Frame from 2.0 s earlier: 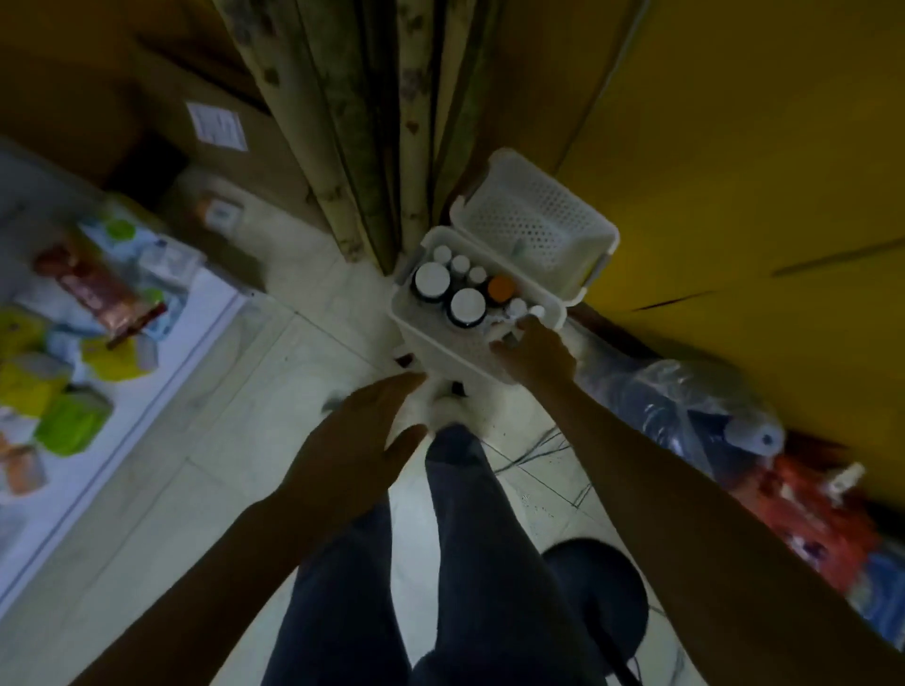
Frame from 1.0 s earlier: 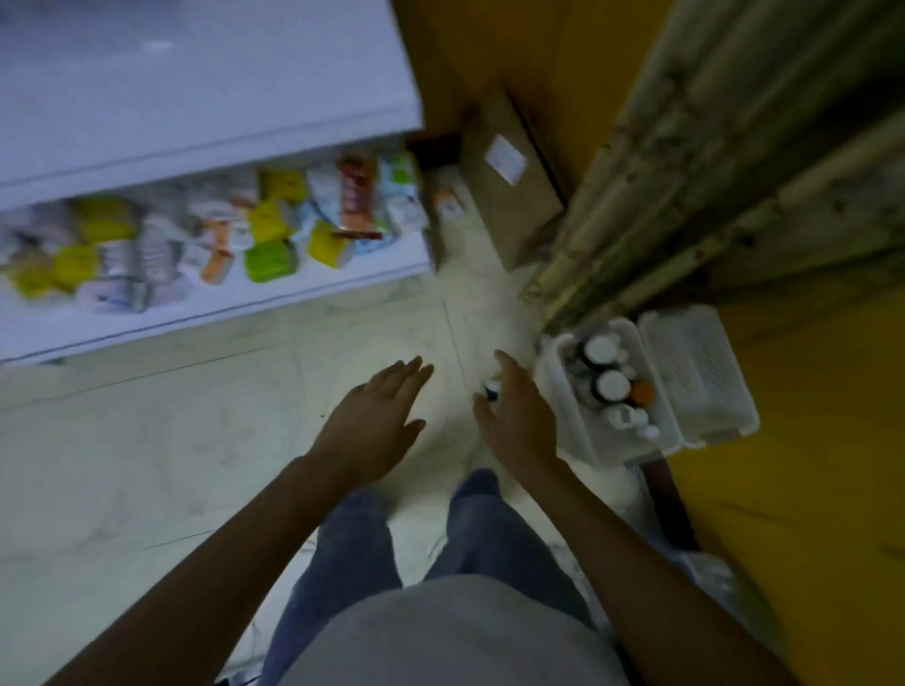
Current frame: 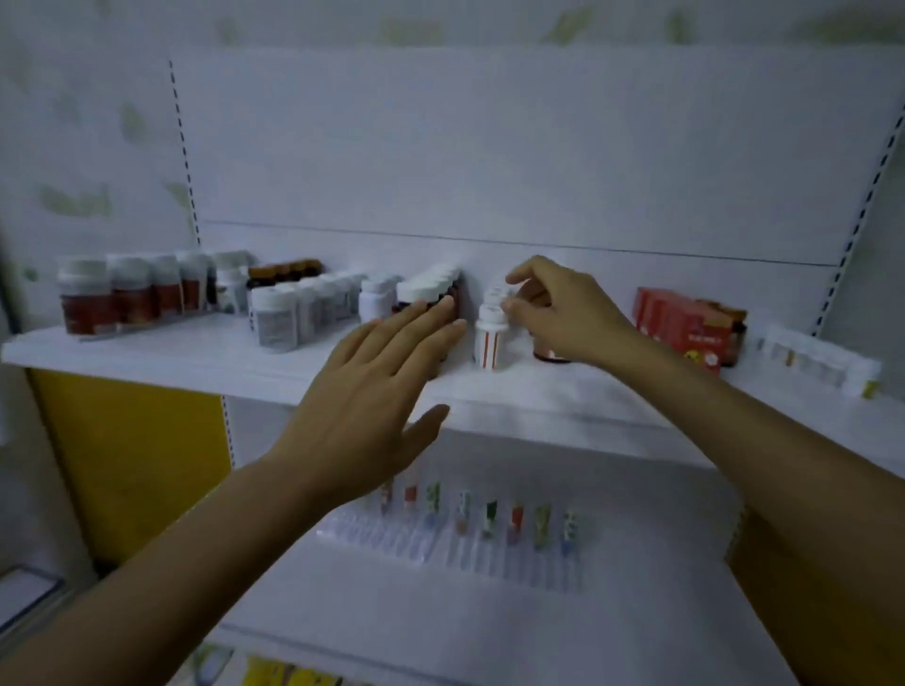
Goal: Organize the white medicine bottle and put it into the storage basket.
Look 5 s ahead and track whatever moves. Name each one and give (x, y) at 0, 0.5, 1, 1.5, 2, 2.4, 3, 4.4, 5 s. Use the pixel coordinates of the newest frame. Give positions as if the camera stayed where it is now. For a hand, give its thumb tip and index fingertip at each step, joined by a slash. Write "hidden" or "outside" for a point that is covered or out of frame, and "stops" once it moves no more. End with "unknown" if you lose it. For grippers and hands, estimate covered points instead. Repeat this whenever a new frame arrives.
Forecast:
small white bottle with orange and green label: hidden (493, 315) (485, 159) (477, 133) (480, 200) (475, 190) (475, 189) (483, 308) (483, 308)
small white bottle with orange and green label: hidden hidden (482, 287) (482, 287) (482, 287) (482, 287) (482, 287) (491, 288) (489, 208)
left hand: (451, 405)/(457, 324) (463, 240)/(472, 223) (477, 147)/(492, 138) (477, 160)/(478, 115) (475, 214)/(486, 188) (468, 197)/(477, 173) (466, 187)/(471, 175) (488, 214)/(483, 177) (486, 219)/(487, 174)
right hand: (502, 303)/(506, 286) (474, 293)/(506, 288) (500, 129)/(513, 129) (492, 104)/(489, 115) (484, 187)/(482, 195) (488, 178)/(477, 195) (488, 192)/(480, 171) (479, 269)/(504, 272) (500, 192)/(512, 189)

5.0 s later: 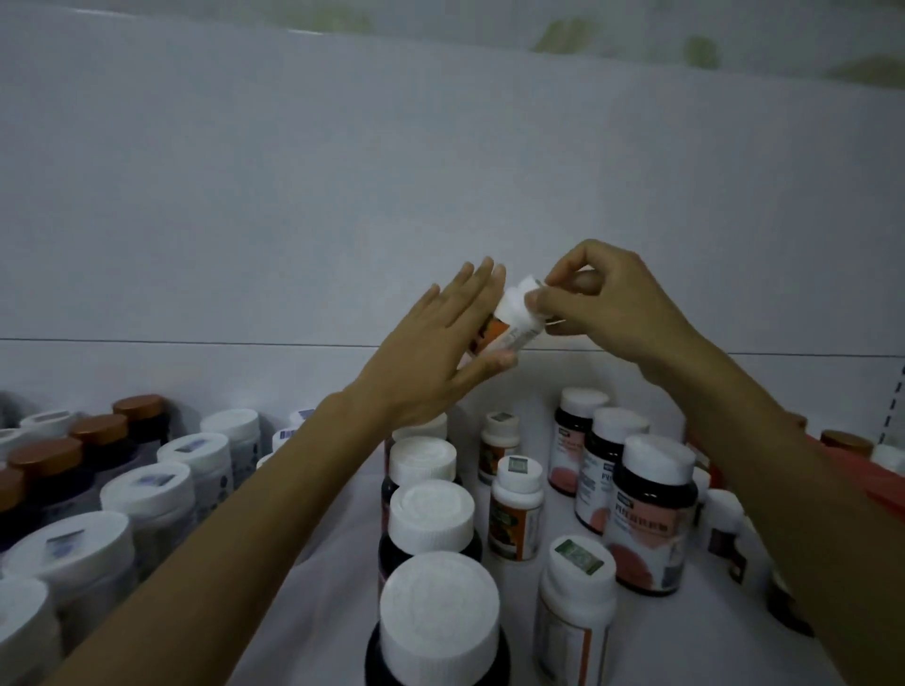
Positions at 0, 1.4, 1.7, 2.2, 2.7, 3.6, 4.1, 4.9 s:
small white bottle with orange and green label: (509, 320) (557, 273) hidden hidden hidden hidden hidden hidden
left hand: (516, 348)/(498, 259) (521, 270)/(539, 224) unknown
right hand: (527, 292)/(546, 284) (527, 323)/(572, 241) unknown

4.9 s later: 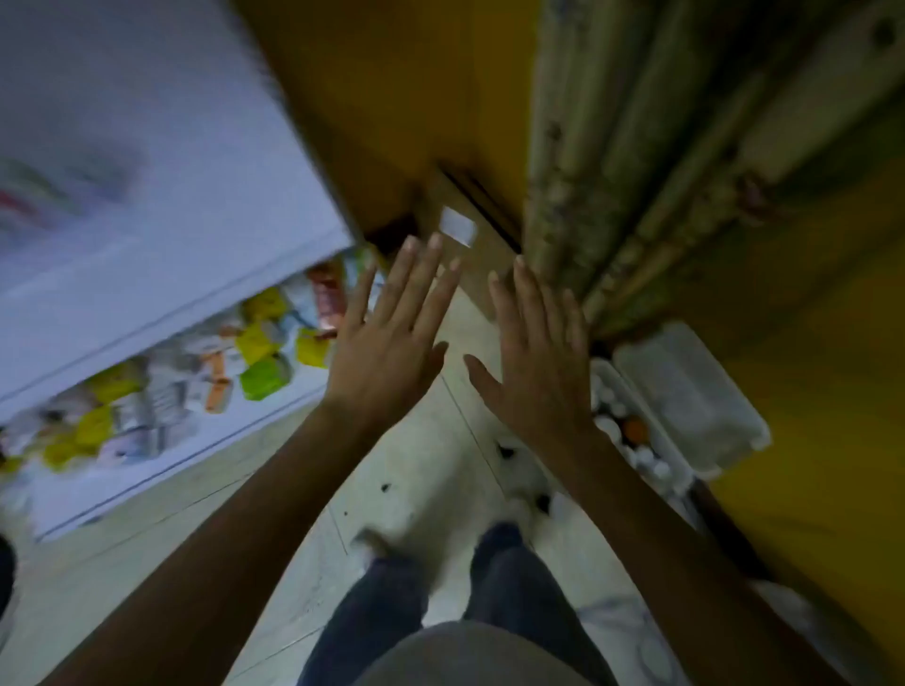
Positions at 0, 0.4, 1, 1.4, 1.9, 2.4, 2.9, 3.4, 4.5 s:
left hand: (441, 340)/(448, 258) outside unknown
right hand: (463, 353)/(500, 272) outside unknown

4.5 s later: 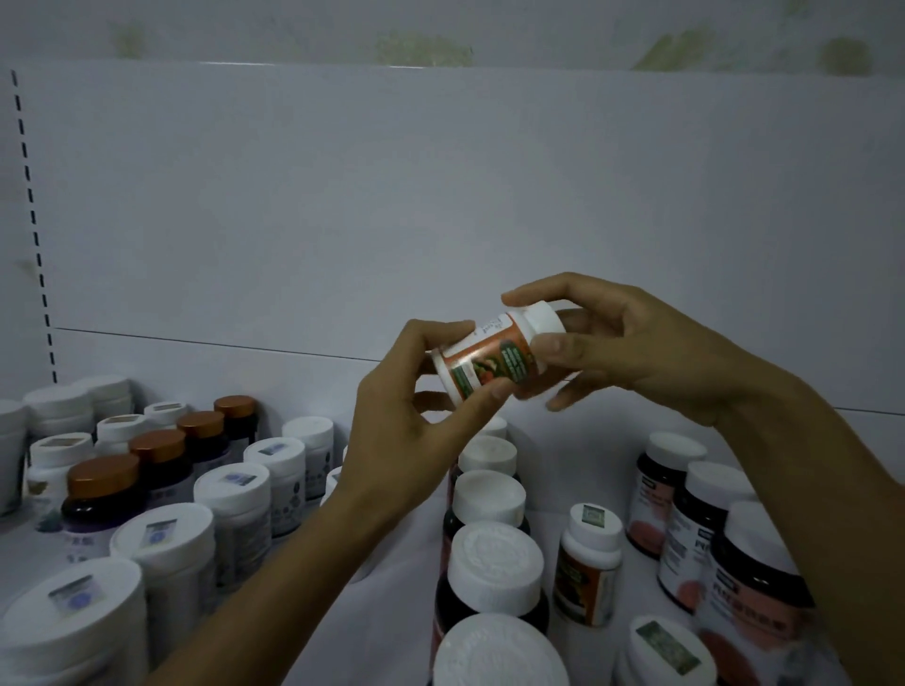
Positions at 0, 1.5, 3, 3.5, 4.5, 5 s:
small white bottle with orange and green label: (495, 355) (572, 485) hidden (473, 660) hidden hidden
large red Fe bottle with white cap: (499, 661) (499, 661) outside outside outside outside
left hand: (506, 380)/(476, 332) (517, 438)/(527, 412) outside/(445, 643) outside outside outside
right hand: (542, 351)/(505, 308) (540, 464)/(576, 447) outside/(506, 648) outside outside outside

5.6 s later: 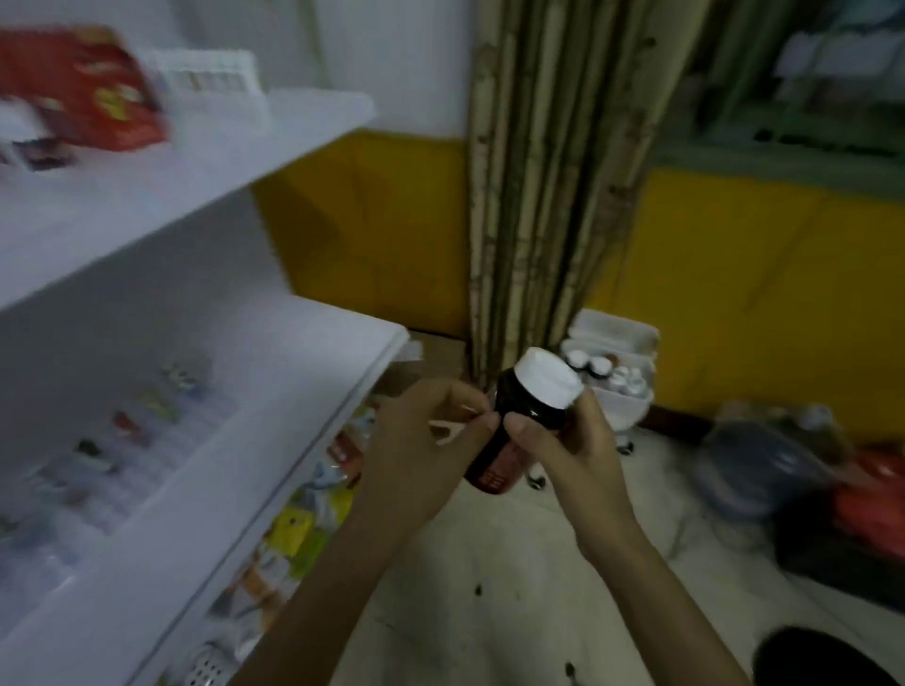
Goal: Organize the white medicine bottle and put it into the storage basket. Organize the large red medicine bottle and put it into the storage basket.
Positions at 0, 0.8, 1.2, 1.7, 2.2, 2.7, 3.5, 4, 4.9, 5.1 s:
large red Fe bottle with white cap: (520, 421) (699, 394) (655, 313) (642, 345) (641, 360) (627, 379) (622, 385) stops
left hand: (490, 415)/(490, 415) (714, 400)/(694, 381) (666, 300)/(643, 309) (631, 335)/(621, 340) (629, 377)/(611, 353) (624, 390)/(610, 365) (612, 368)/(601, 331) (507, 351)/(479, 311) outside outside
right hand: (509, 417)/(533, 360) (706, 380)/(694, 386) (685, 307)/(682, 317) (661, 346)/(662, 342) (638, 360)/(638, 351) (620, 384)/(621, 370) (620, 371)/(615, 339) (521, 339)/(492, 293) outside outside

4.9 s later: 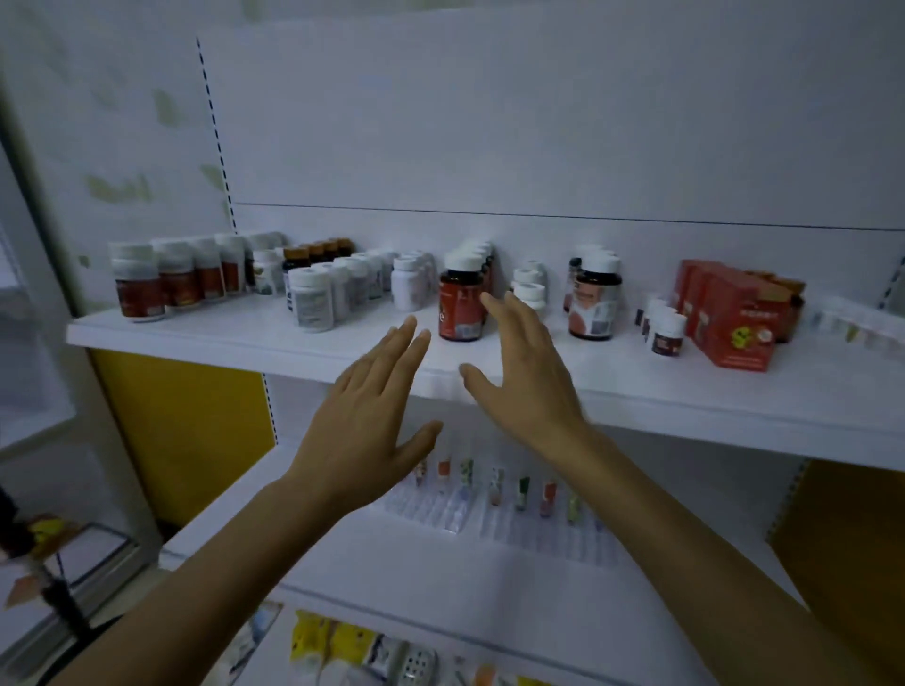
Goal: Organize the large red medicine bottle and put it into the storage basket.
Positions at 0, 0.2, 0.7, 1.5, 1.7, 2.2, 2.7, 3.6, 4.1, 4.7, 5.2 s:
large red Fe bottle with white cap: (461, 297) (461, 297) (417, 291) (401, 291) (406, 289) (410, 288) (406, 302) hidden hidden hidden hidden
left hand: (443, 422)/(426, 334) (433, 371)/(417, 301) (404, 311)/(409, 293) (383, 309)/(370, 269) (367, 299)/(392, 275) (375, 297)/(383, 273) (378, 323)/(371, 273) unknown
right hand: (459, 361)/(485, 289) (428, 288)/(457, 219) (416, 283)/(449, 255) (382, 290)/(416, 271) (376, 273)/(424, 271) (392, 287)/(424, 275) (401, 253)/(420, 271) unknown

